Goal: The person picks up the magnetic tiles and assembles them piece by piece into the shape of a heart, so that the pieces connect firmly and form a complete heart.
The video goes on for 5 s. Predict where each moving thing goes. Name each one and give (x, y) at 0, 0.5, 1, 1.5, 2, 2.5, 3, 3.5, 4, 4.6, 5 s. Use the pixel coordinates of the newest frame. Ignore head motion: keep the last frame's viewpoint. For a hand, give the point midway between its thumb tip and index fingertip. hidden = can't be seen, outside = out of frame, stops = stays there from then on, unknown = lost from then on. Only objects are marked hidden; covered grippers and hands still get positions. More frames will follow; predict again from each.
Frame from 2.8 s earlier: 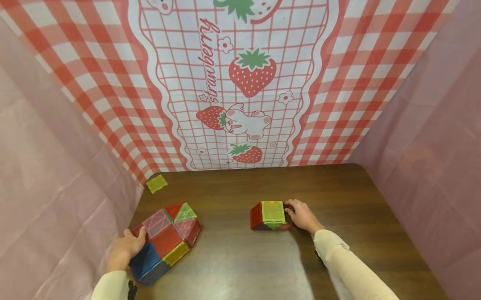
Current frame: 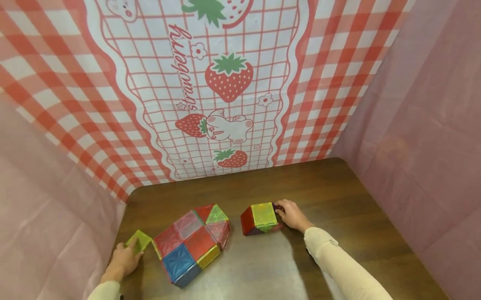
yellow square magnetic tile: (139, 242) (151, 217) (264, 203) (278, 212) (280, 215) (280, 215) hidden hidden hidden hidden hidden
large multicolored magnetic tile assembly: (191, 243) (191, 243) (191, 243) (191, 243) (191, 243) (191, 243) (195, 242) (195, 242) (209, 235) (231, 227) (239, 225)
small trapezoid magnetic tile assembly: (260, 218) (260, 218) (260, 218) (260, 218) (260, 218) (260, 218) (259, 218) (257, 217) (274, 213) (271, 212) (266, 207)
left hand: (145, 243) (159, 216) (269, 201) (284, 209) (286, 212) (281, 207) (197, 204) (184, 221) (193, 222) (214, 224) (221, 227)
right hand: (279, 208) (279, 208) (280, 208) (283, 210) (286, 208) (286, 207) (267, 208) (259, 215) (274, 198) (278, 198) (270, 195)

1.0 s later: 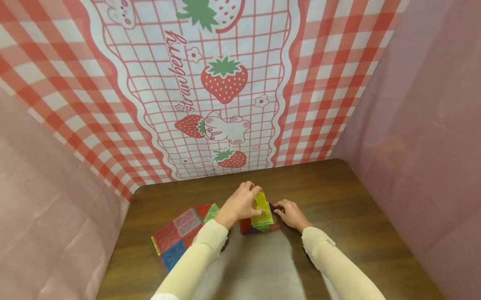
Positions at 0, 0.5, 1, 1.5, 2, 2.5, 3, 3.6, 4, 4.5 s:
yellow square magnetic tile: (260, 203) (274, 211) (277, 214) (277, 215) hidden hidden hidden hidden hidden hidden
large multicolored magnetic tile assembly: (183, 236) (183, 236) (183, 236) (183, 236) (192, 239) (192, 239) (206, 232) (228, 225) (236, 224) (236, 224)
small trapezoid magnetic tile assembly: (259, 222) (259, 222) (259, 222) (259, 222) (257, 218) (255, 217) (272, 212) (269, 212) (264, 207) (263, 205)
left hand: (265, 200) (280, 208) (283, 212) (277, 207) (196, 202) (183, 219) (192, 220) (212, 222) (219, 226) (209, 218)
right hand: (278, 208) (281, 210) (284, 208) (284, 207) (264, 208) (256, 215) (272, 198) (276, 198) (268, 195) (277, 202)

